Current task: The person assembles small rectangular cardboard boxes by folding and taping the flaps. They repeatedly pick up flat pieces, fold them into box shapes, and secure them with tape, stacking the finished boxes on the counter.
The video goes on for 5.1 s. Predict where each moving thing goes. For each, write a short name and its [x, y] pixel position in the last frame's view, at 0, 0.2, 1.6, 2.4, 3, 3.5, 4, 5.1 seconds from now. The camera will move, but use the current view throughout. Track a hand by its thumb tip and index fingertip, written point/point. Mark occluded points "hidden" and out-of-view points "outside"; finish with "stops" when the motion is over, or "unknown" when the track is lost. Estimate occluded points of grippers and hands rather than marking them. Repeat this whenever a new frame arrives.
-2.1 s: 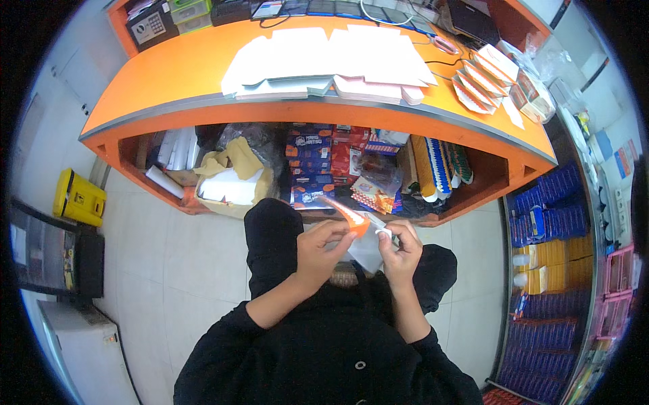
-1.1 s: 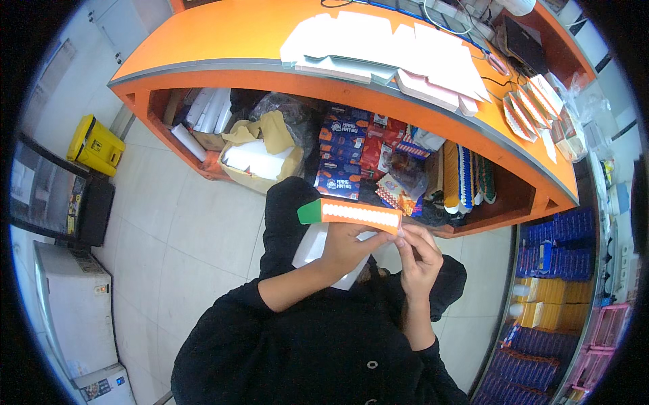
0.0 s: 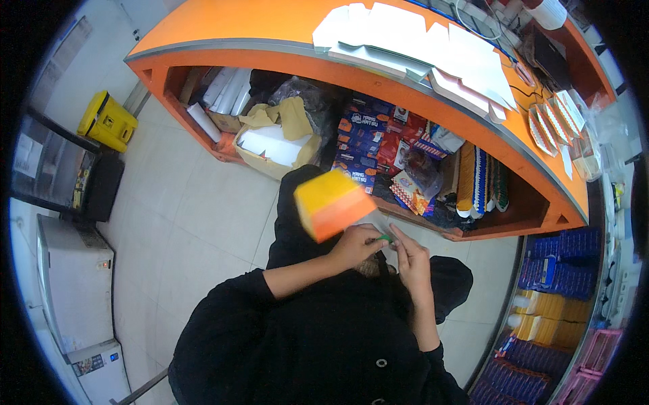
orange, yellow, green and white cardboard food box: [342, 210] [337, 207] [338, 205] [402, 255] [438, 215] [437, 215] [573, 108] [562, 119]
left hand: [387, 246]/[386, 244] [387, 235]/[390, 234] [391, 234]/[393, 223] [428, 222]/[417, 213] [398, 186]/[385, 153] [369, 179]/[375, 156] [363, 198]/[366, 179] [528, 127]/[526, 116]
right hand: [398, 243]/[396, 233] [393, 241]/[398, 238] [393, 232]/[394, 225] [446, 225]/[452, 202] [460, 232]/[454, 230] [457, 248]/[459, 232] [577, 126]/[579, 120] [539, 133]/[549, 116]

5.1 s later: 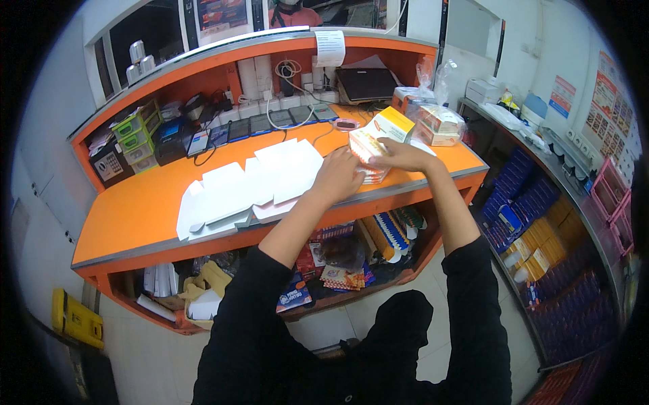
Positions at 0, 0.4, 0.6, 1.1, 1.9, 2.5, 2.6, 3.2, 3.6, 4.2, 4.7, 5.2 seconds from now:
orange, yellow, green and white cardboard food box: [381, 137] [380, 141] [378, 139] [379, 136] [376, 145] [378, 142] [379, 143] [382, 117] stops
orange and blue box in a clear plastic bag with receipt: [412, 100] [412, 100] [412, 100] [412, 100] [412, 100] [411, 100] [414, 83] [415, 168] [367, 270] [356, 274] [351, 272] [349, 272]
left hand: [360, 172]/[355, 165] [351, 144]/[343, 158] [353, 140]/[350, 144] [349, 114]/[346, 137] [382, 172]/[363, 160] [385, 180]/[365, 162] [384, 181]/[365, 163] [350, 221]/[417, 243] [319, 284]/[348, 282] [306, 289]/[333, 289] [304, 287]/[329, 285] [302, 279]/[346, 289]
right hand: [371, 168]/[379, 140] [364, 178]/[370, 152] [369, 176]/[375, 151] [379, 159]/[375, 146] [399, 127]/[391, 120] [427, 68]/[427, 68] [431, 48]/[429, 46] [439, 114]/[427, 122] [330, 359]/[319, 347] [313, 362]/[306, 351] [310, 359]/[303, 348] [357, 293]/[361, 277]

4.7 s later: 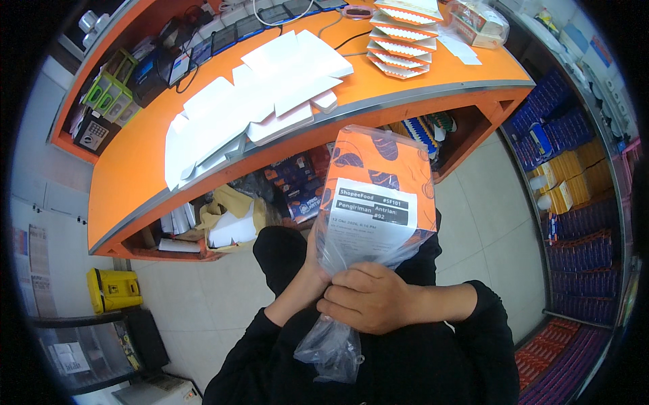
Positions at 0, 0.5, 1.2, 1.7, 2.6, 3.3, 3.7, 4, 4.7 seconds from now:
orange, yellow, green and white cardboard food box: [253, 95] [253, 95] [253, 95] [253, 95] [253, 95] [250, 95] [242, 92] [292, 240] [291, 244]
orange and blue box in a clear plastic bag with receipt: [377, 198] [376, 201] outside outside hidden hidden hidden hidden hidden
left hand: [321, 210]/[350, 205] [317, 206]/[370, 212] [160, 170]/[148, 165] [163, 175]/[154, 173] [292, 99]/[286, 83] [283, 70]/[280, 73] [253, 159]/[242, 135] [278, 286]/[269, 201] [329, 255]/[324, 252]
right hand: [330, 315]/[323, 305] [386, 239]/[392, 217] unknown

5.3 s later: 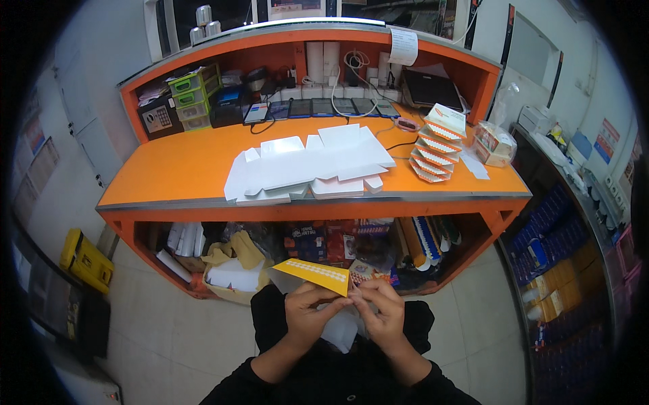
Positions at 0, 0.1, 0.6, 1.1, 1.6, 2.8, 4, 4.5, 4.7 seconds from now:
orange, yellow, green and white cardboard food box: [324, 290] [322, 289] [331, 269] [331, 278] [322, 291] [305, 310] [326, 301] [315, 320] [309, 307]
left hand: [348, 302]/[344, 289] [347, 300]/[343, 288] [336, 291]/[333, 269] [353, 303]/[351, 291] [349, 301]/[349, 290] [337, 309]/[326, 292] [358, 320]/[356, 302] [344, 310]/[335, 291] [342, 308]/[333, 291]
right hand: [353, 299]/[354, 290] [353, 298]/[353, 289] [351, 295]/[333, 272] [372, 282]/[372, 271] [357, 296]/[358, 286] [356, 299]/[357, 294] [348, 308]/[351, 286] [358, 303]/[360, 296] [351, 306]/[352, 300]

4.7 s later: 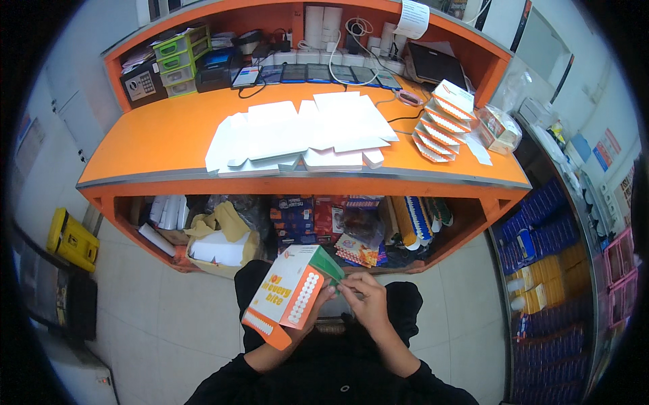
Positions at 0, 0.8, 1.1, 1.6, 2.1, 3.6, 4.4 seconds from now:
orange, yellow, green and white cardboard food box: [296, 290] [315, 267] [343, 299] [336, 304] [314, 293] [287, 298] [275, 279]
left hand: [331, 290]/[322, 272] [341, 302]/[337, 286] [333, 300]/[343, 288] [321, 284]/[320, 282] [335, 295]/[334, 289] [328, 299]/[329, 296] [325, 295]/[326, 287]
right hand: [341, 289]/[343, 283] [339, 295]/[345, 274] [344, 290]/[350, 267] [341, 297]/[340, 288] [346, 291]/[346, 284] [343, 298]/[338, 288] [333, 298]/[333, 289]

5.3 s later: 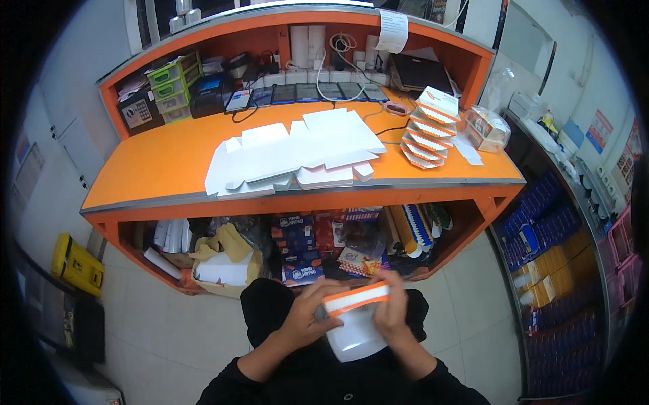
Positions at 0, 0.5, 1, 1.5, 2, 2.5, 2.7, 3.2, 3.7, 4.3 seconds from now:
orange, yellow, green and white cardboard food box: [355, 319] [326, 324] [349, 283] [487, 257] [436, 120] [434, 130] [434, 131] [433, 134] [432, 132] [433, 125]
left hand: [341, 317]/[336, 299] [324, 304]/[318, 276] [314, 282]/[323, 246] [464, 129]/[439, 116] [440, 165]/[425, 144] [423, 155]/[423, 122] [422, 165]/[421, 141] [441, 169]/[426, 147] [433, 167]/[421, 158] [402, 156]/[388, 132]
right hand: [376, 295]/[375, 270] [357, 302]/[347, 298] [390, 297]/[377, 288] [498, 282]/[495, 276] [455, 146]/[446, 129] [455, 157]/[440, 149] [456, 147]/[442, 142] [423, 115]/[429, 106] [439, 155]/[436, 152] [437, 153]/[436, 144]

